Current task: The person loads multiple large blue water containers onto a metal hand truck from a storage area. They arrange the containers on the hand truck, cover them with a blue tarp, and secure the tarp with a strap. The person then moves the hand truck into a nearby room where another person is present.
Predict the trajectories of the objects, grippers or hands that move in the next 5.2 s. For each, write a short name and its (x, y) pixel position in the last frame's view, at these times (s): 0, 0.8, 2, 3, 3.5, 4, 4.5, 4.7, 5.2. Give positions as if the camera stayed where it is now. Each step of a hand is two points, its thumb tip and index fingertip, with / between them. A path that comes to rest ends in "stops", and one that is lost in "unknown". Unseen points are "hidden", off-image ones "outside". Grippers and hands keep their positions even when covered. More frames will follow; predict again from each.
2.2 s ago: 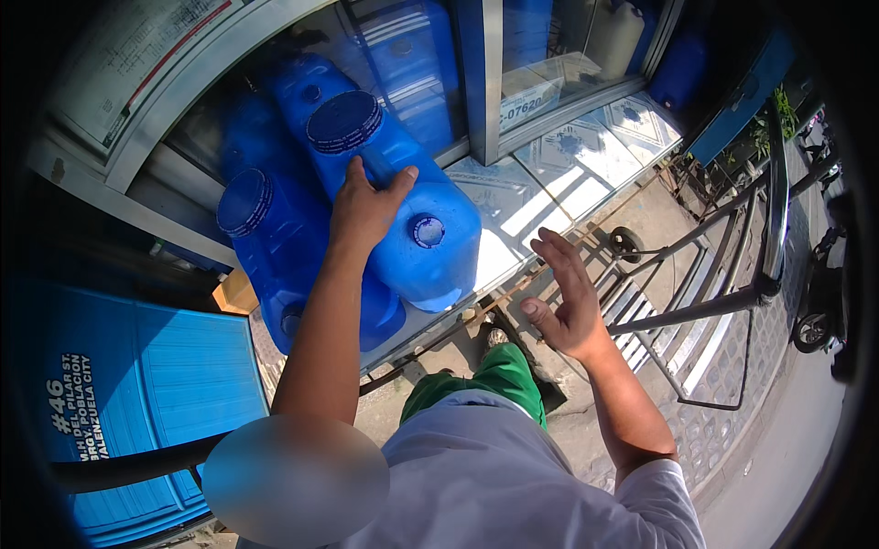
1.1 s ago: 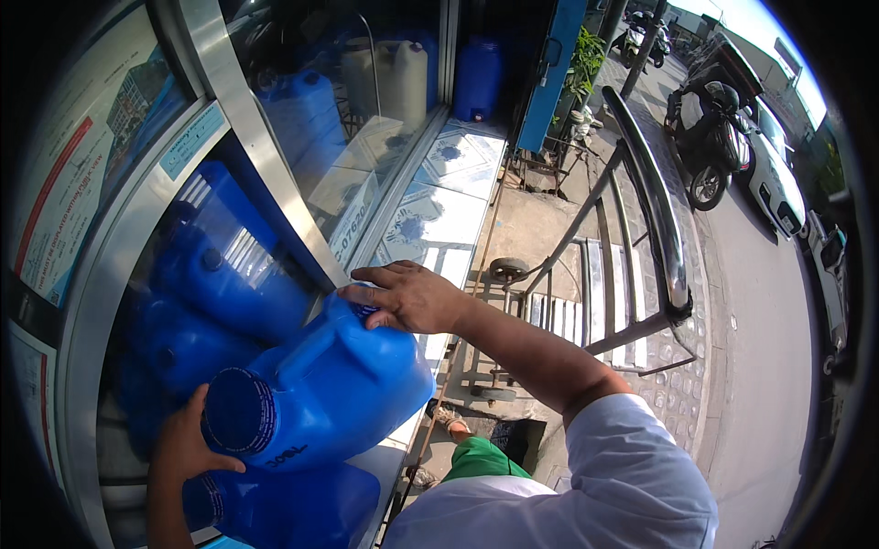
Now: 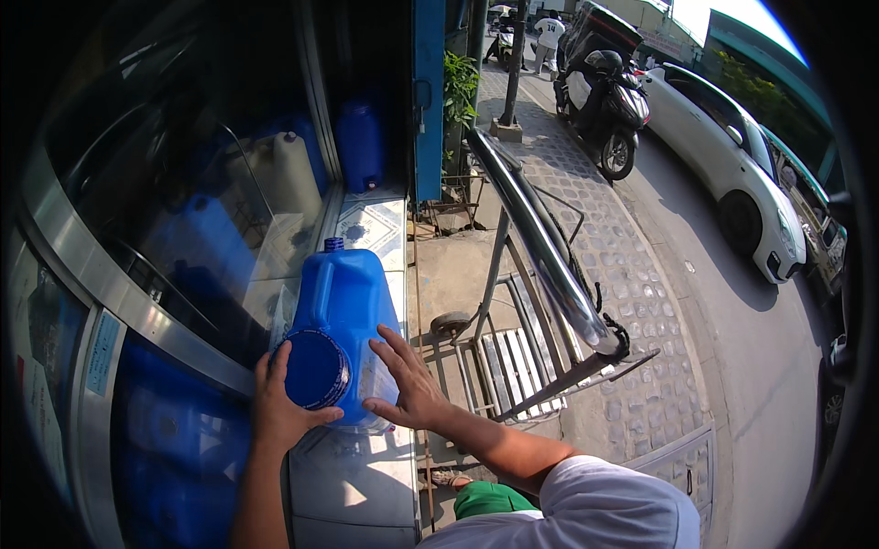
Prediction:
blue water container with label and tap: (341, 336) (340, 218) hidden hidden (330, 164) stops
dark blue water container: outside outside outside outside (310, 410) (336, 265) (364, 239) (360, 238) (352, 227)
left hand: (338, 417)/(282, 343) (381, 432)/(349, 400) (319, 464)/(280, 439) outside (352, 500)/(281, 472) (380, 325)/(325, 300) outside/(345, 547) (367, 475)/(346, 464) (356, 270)/(368, 287)
right hand: (363, 401)/(371, 338) (354, 239)/(389, 198) (289, 491)/(288, 487) (267, 475)/(274, 478) (338, 314)/(336, 303) (404, 282)/(407, 267) (446, 178)/(425, 183) (441, 187)/(421, 189) (425, 178)/(413, 178)

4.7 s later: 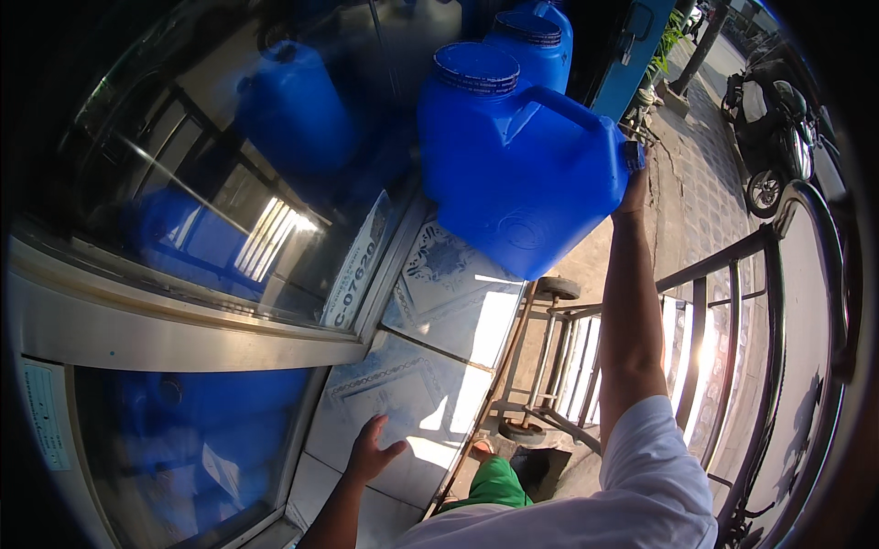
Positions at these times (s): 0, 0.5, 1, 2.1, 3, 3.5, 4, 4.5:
dark blue water container: (519, 165) (514, 150) (524, 140) (513, 157) stops
blue water container: (206, 395) (206, 395) (206, 395) (206, 395) (206, 395) (191, 448) (221, 477) (299, 530)
blue water container: (183, 521) (183, 521) (183, 521) (183, 521) (183, 521) (189, 510) (206, 544) outside
aluminium-framed sliding glass window: (192, 453) (192, 453) (192, 453) (190, 508) (173, 415) stops
left hand: (404, 447)/(384, 419) (493, 201)/(493, 218) (502, 183)/(486, 205) (218, 534)/outside (204, 508)/(167, 510) (189, 503)/(151, 475) (229, 539)/(186, 515) outside
right hand: (642, 148)/(615, 135) (628, 126)/(608, 115) (627, 118)/(611, 126) (494, 279)/(504, 265) (186, 505)/(158, 489) (185, 451)/(144, 425) (255, 498)/(205, 479) outside/(295, 521)

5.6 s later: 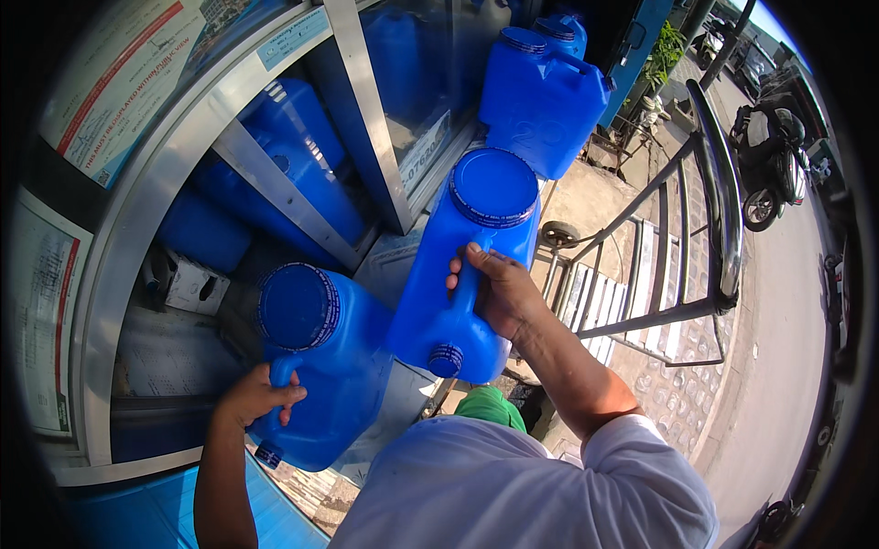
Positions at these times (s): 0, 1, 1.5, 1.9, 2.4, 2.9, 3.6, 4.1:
blue water container: (470, 268) (508, 155) (510, 147) (518, 134) stops
blue water container: (319, 368) (406, 245) (424, 231) (415, 282) (443, 236) (485, 180) (495, 199) (495, 199)
left hand: (304, 394)/(295, 387) (417, 231)/(415, 256) (410, 223)/(428, 238) (389, 313)/(414, 309) (420, 300)/(451, 295) (466, 253)/(478, 265) (703, 142)/(686, 83) (638, 123)/(617, 65)
right hand: (469, 243)/(463, 251) (516, 121)/(522, 117) (538, 114)/(536, 99) (550, 96)/(538, 83) (529, 289)/(512, 248) (579, 160)/(553, 158) (588, 429)/(607, 411) (631, 453)/(639, 445)

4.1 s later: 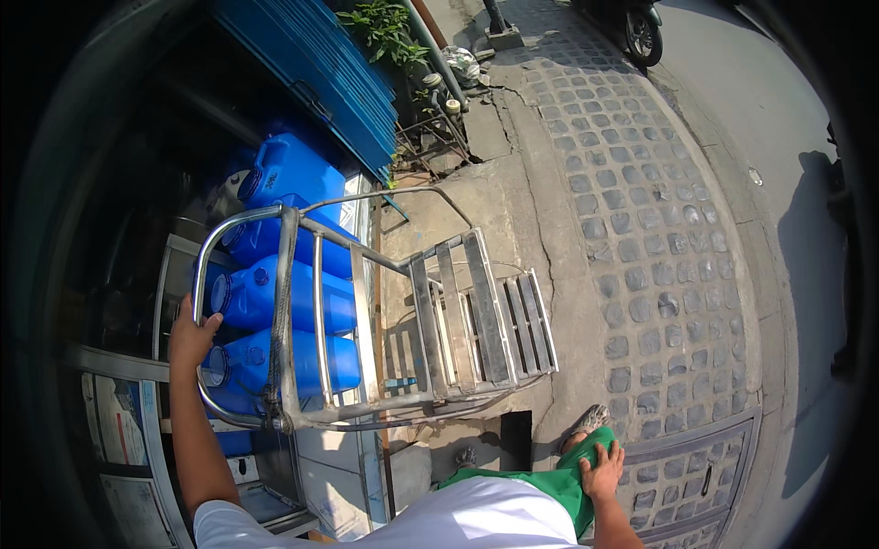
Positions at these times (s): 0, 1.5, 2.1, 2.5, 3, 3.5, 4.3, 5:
blue water container with label and tap: (295, 172) (295, 172) (290, 183) (285, 188) (321, 174) (308, 176) (298, 168) (293, 165)
dark blue water container: (291, 240) (291, 240) (291, 240) (291, 240) (291, 240) (291, 240) (283, 248) (293, 218)
left hand: (219, 318)/(194, 294) (286, 165)/(259, 174) (250, 182)/(239, 206) (245, 187)/(239, 199) (300, 205)/(321, 200) (288, 204)/(307, 194) (274, 227)/(273, 248) (284, 194)/(285, 207)
right hand: (581, 464)/(599, 446) (519, 103)/(516, 104) (265, 169)/(256, 164) (280, 168)/(282, 157) (302, 150)/(304, 144) (291, 155)/(294, 149) stops

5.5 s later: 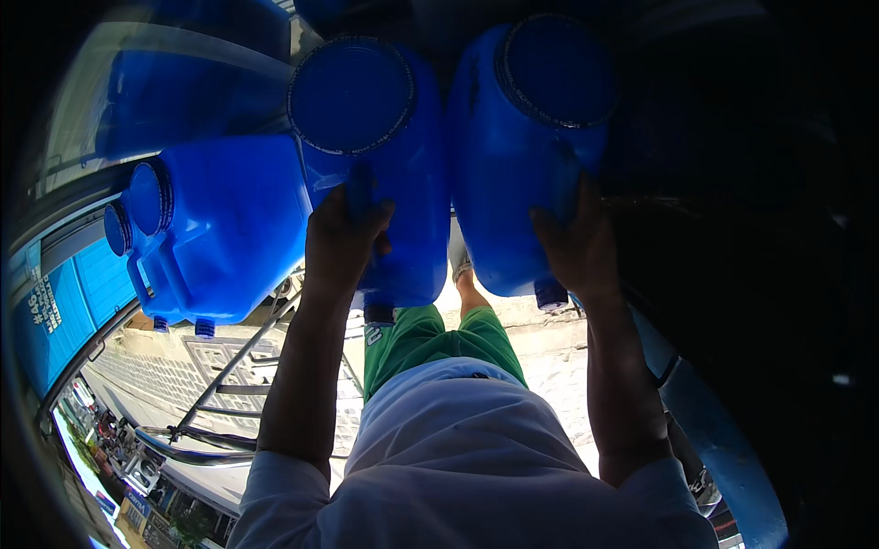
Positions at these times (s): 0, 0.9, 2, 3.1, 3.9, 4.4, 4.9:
blue water container with label and tap: (529, 158) (569, 148) stops
blue water container: (220, 231) (204, 217) (236, 223) (289, 215) (311, 213) stops
blue water container: (141, 268) (141, 268) (141, 268) (141, 268) (185, 233) (200, 229) (203, 232)
left hand: (392, 204)/(378, 183) (189, 236)/(164, 240) (200, 255)/(191, 260) (254, 232)/(248, 235) (157, 242)/(153, 260) (178, 256)/(164, 257) (176, 258)/(168, 245)
right hand: (533, 209)/(571, 163) (402, 234)/(411, 207) (379, 217)/(393, 228) (362, 223)/(375, 239) (379, 202)/(396, 205) (383, 207)/(395, 211) (386, 216)/(396, 221)

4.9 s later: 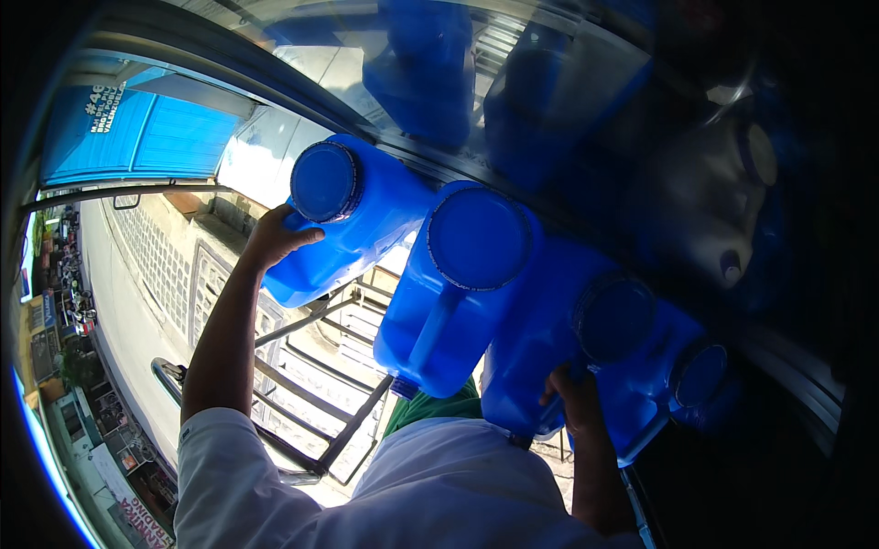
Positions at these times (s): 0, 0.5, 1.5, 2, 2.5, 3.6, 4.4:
dark blue water container: (560, 343) (561, 335) (565, 341) (547, 363) (522, 407) (507, 399) (507, 399)
blue water container: (343, 220) (346, 234) (366, 233) (356, 242) stops
metal hand truck: (302, 384) (302, 384) (302, 384) (302, 384) (302, 384) (321, 381) (251, 405)
left hand: (321, 239)/(311, 212) (307, 261)/(313, 242) (355, 235)/(343, 238) (338, 230)/(312, 189) unknown
right hand: (552, 373)/(552, 378) (556, 375)/(556, 378) (557, 363)/(554, 373) (556, 368)/(578, 345) (529, 405)/(579, 383) (390, 419)/(406, 413) (247, 376)/(262, 373)

